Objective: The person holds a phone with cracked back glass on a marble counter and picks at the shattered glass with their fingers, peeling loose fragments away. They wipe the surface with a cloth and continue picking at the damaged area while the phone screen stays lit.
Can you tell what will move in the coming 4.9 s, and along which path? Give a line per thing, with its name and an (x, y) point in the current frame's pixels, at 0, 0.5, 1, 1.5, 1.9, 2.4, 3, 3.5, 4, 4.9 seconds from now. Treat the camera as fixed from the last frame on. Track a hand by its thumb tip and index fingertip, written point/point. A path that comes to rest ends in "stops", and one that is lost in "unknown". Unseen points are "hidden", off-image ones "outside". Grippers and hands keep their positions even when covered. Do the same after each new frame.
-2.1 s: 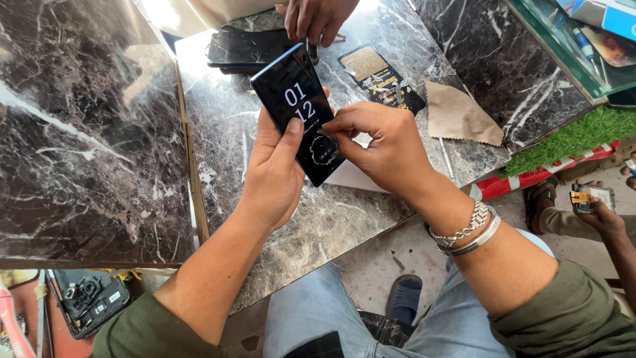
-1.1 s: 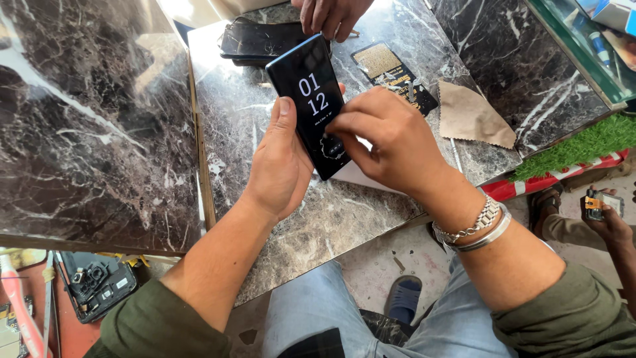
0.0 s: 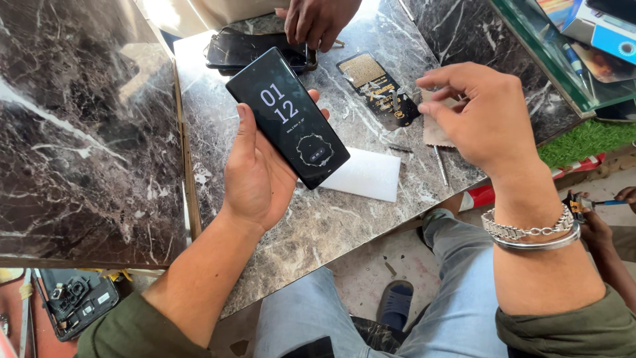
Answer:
blue-edged smartphone with ring-shaped mark: (287, 117) (277, 112) (263, 108) (287, 107) (342, 108) (343, 121) (349, 118) (347, 121) stops
small razor blade piece: (399, 148) (399, 148) (391, 145) (397, 107) (405, 87) (385, 79) (372, 74) (364, 74) (362, 74) (352, 72)
left hand: (237, 103)/(292, 84) (237, 103)/(277, 77) (219, 105)/(260, 83) (272, 121)/(263, 95) (310, 142)/(286, 92) (328, 155)/(323, 114) (336, 157)/(325, 110) stops
right hand: (422, 101)/(422, 83) (405, 134)/(404, 121) (398, 150)/(390, 134) (403, 112)/(390, 94) (410, 89)/(415, 73) (393, 91)/(404, 69) (385, 77)/(382, 64) (386, 85)/(372, 69) (384, 88)/(372, 72) (383, 80)/(358, 71)

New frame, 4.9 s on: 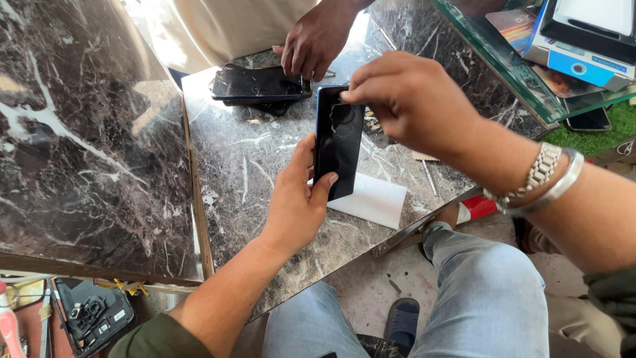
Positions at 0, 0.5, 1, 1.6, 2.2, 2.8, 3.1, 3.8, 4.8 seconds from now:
blue-edged smartphone with ring-shaped mark: (339, 142) (343, 142) (340, 143) (340, 144) (337, 145) (337, 144) (335, 146) (333, 150) (330, 153)
small razor blade piece: (343, 98) (356, 91) (347, 100) hidden hidden (350, 91) (352, 95) hidden hidden
left hand: (332, 176)/(321, 132) (334, 175)/(326, 130) (334, 174)/(324, 130) (333, 177)/(320, 131) (332, 177)/(318, 132) (331, 175)/(320, 134) (331, 180)/(313, 123) (328, 185)/(303, 124) (329, 185)/(303, 124)
right hand: (371, 104)/(348, 97) (372, 105)/(364, 90) (366, 117)/(352, 102) (371, 110)/(350, 101) (363, 112)/(342, 104) (367, 93)/(357, 85) (369, 102)/(357, 91) (365, 118)/(346, 101) (359, 118)/(344, 104)

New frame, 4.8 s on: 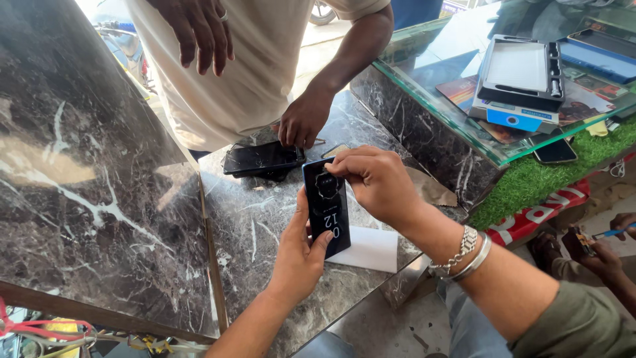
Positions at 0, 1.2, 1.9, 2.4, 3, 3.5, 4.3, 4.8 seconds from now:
blue-edged smartphone with ring-shaped mark: (327, 208) (330, 205) (315, 202) (310, 200) (308, 207) (313, 209) (322, 211) (323, 209)
small razor blade piece: hidden hidden hidden hidden hidden hidden (377, 172) (367, 184)
left hand: (329, 237)/(301, 186) (332, 235)/(308, 187) (288, 213)/(307, 177) (286, 219)/(303, 177) (288, 218)/(298, 186) (312, 228)/(303, 191) (299, 220)/(316, 190) (294, 212)/(320, 189)
right hand: (346, 177)/(331, 168) (345, 171)/(345, 157) (360, 182)/(359, 167) (373, 208)/(364, 195) (392, 175)/(384, 164) (376, 180)/(361, 164) (386, 177)/(379, 168) (374, 186)/(369, 170)

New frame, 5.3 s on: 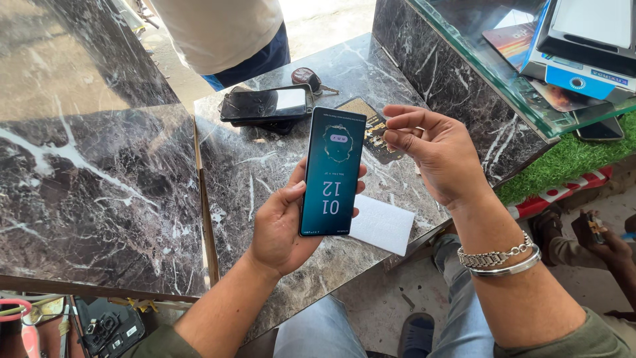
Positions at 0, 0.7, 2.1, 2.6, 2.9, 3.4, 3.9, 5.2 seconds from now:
blue-edged smartphone with ring-shaped mark: (332, 172) (332, 168) (331, 197) stops
small razor blade piece: (388, 137) (387, 144) (354, 169) stops
left hand: (301, 182)/(329, 147) (325, 190)/(327, 149) (318, 209)/(323, 172) stops
right hand: (390, 136)/(390, 122) (400, 135)/(398, 128) (365, 174)/(360, 164) (364, 174)/(357, 162) (364, 177)/(354, 165) (371, 177)/(353, 167) (371, 177)/(353, 167) (367, 178)/(354, 172)

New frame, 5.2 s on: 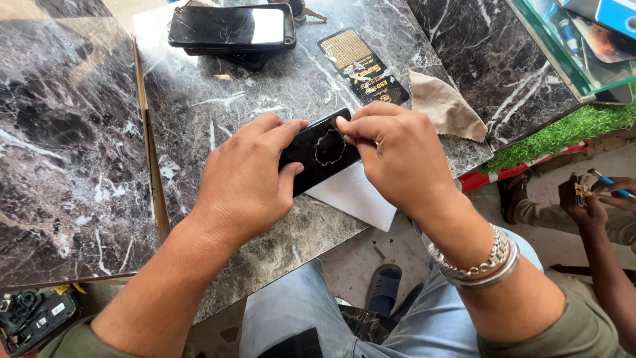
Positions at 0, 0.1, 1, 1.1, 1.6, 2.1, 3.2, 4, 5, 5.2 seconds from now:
right hand: (355, 132)/(340, 124) (353, 133)/(337, 126) (359, 138)/(335, 125) (357, 136)/(337, 126) (357, 135)/(338, 119) (357, 132)/(338, 121) (370, 132)/(340, 127) (358, 140)/(342, 130) stops

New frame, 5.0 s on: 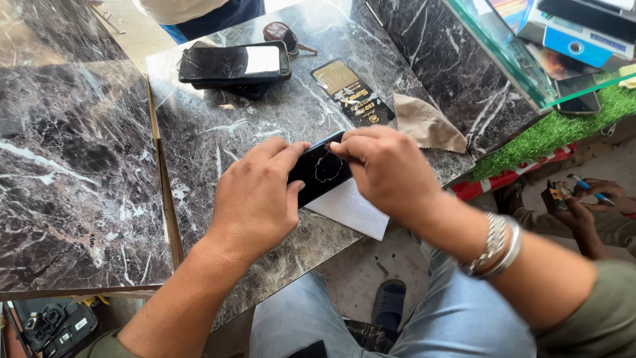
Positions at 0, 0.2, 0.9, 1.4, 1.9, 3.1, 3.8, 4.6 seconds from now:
right hand: (348, 159)/(338, 152) (347, 158)/(334, 147) (353, 157)/(330, 150) (355, 154)/(332, 151) (350, 150)/(326, 147) (350, 160)/(327, 154) (353, 162)/(324, 155) (352, 160)/(344, 144)

